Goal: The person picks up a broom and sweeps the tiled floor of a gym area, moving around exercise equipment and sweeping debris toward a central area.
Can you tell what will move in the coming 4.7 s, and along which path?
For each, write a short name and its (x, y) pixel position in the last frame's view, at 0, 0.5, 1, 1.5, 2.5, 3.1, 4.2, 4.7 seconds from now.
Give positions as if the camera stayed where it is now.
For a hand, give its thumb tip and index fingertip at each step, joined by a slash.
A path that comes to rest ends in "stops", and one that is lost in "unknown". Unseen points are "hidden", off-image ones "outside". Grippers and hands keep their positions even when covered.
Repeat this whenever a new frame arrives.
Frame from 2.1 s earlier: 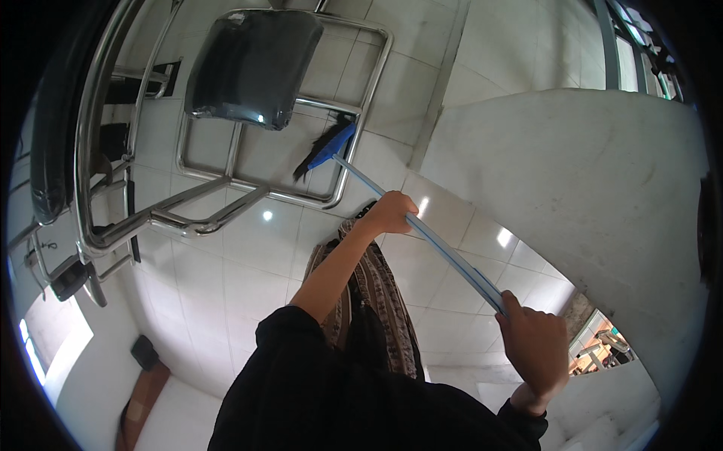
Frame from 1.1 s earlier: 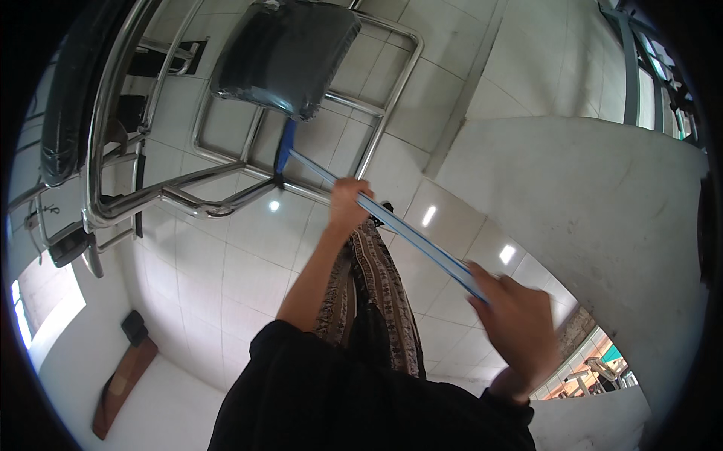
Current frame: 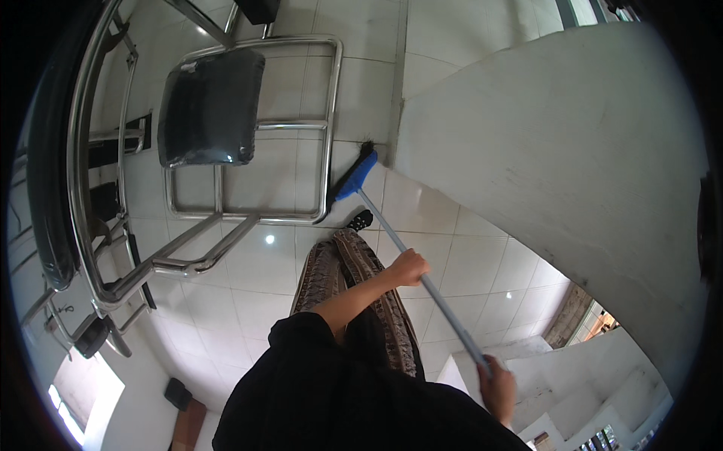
blue broom with black bristles: (391, 232) (395, 122) (385, 157) (374, 22) outside outside outside outside
left hand: (416, 275)/(414, 274) (383, 200)/(399, 179) (386, 249)/(407, 227) (379, 91)/(384, 46) outside outside outside outside
right hand: (477, 365)/(481, 358) (399, 240)/(395, 244) (408, 307)/(411, 294) (434, 130)/(440, 125) outside outside outside outside

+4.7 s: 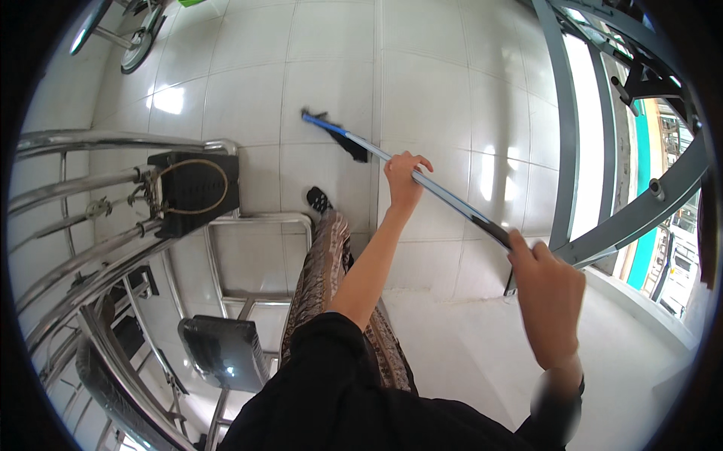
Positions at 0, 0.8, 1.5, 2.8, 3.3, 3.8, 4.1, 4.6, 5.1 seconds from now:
blue broom with black bristles: (381, 154) (339, 83) (356, 91) (277, 43) outside outside outside outside outside
left hand: (418, 173)/(427, 169) (371, 142)/(380, 123) (368, 151)/(381, 137) (331, 71)/(329, 63) outside outside outside outside outside
right hand: (525, 262)/(524, 240) (441, 207)/(446, 192) (425, 213)/(431, 197) outside outside outside unknown

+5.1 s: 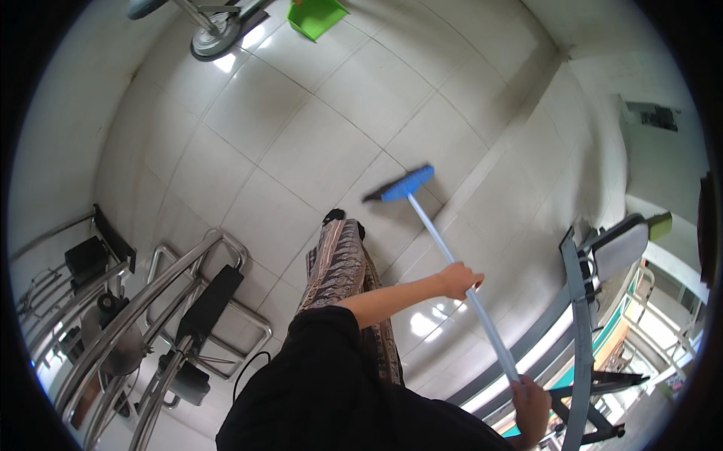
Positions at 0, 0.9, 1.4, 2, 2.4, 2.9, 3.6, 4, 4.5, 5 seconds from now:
blue broom with black bristles: (439, 241) (171, 232) (209, 171) (205, 167) (201, 168) (168, 195) (137, 228) (118, 141) (104, 197) (151, 117)
left hand: (461, 293)/(474, 285) (216, 225)/(206, 215) (265, 162)/(252, 141) (253, 162)/(245, 142) (249, 163)/(243, 144) (211, 186)/(204, 175) (177, 209)/(165, 203) (150, 104)/(149, 103) (139, 180)/(120, 188) (183, 118)/(182, 114)
right hand: (515, 383)/(519, 380) (225, 223)/(230, 215) (258, 144)/(273, 134) (246, 137)/(267, 129) (236, 139)/(259, 131) (198, 179)/(211, 168) (147, 186)/(151, 181) (88, 85)/(93, 75) (124, 178)/(120, 177) (164, 108)/(176, 97)

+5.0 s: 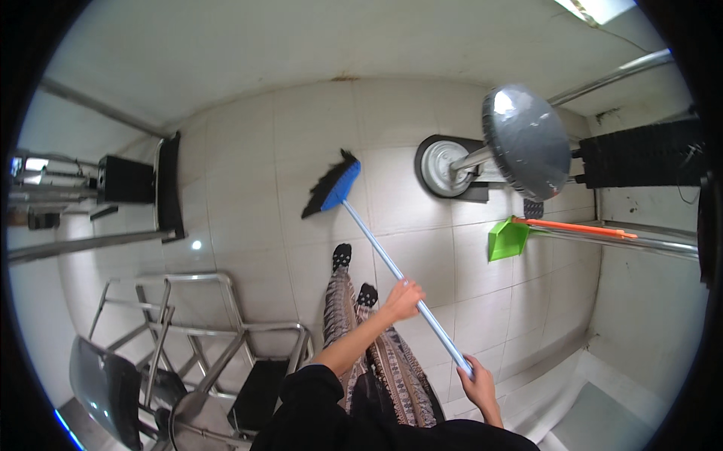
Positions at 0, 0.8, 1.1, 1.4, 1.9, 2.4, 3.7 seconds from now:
blue broom with black bristles: (383, 254) (392, 235) (404, 235) (396, 134) (395, 253) (467, 108) (452, 108)
left hand: (414, 307)/(416, 302) (394, 320)/(400, 311) (403, 335)/(404, 328) (380, 181)/(395, 170) (390, 343)/(397, 337) (412, 160)/(426, 137) (389, 94)/(421, 96)
right hand: (459, 369)/(464, 357) (409, 359)/(401, 358) (417, 381)/(408, 384) (374, 225)/(364, 226) (407, 390)/(398, 393) (432, 181)/(425, 188) (393, 112)/(377, 109)

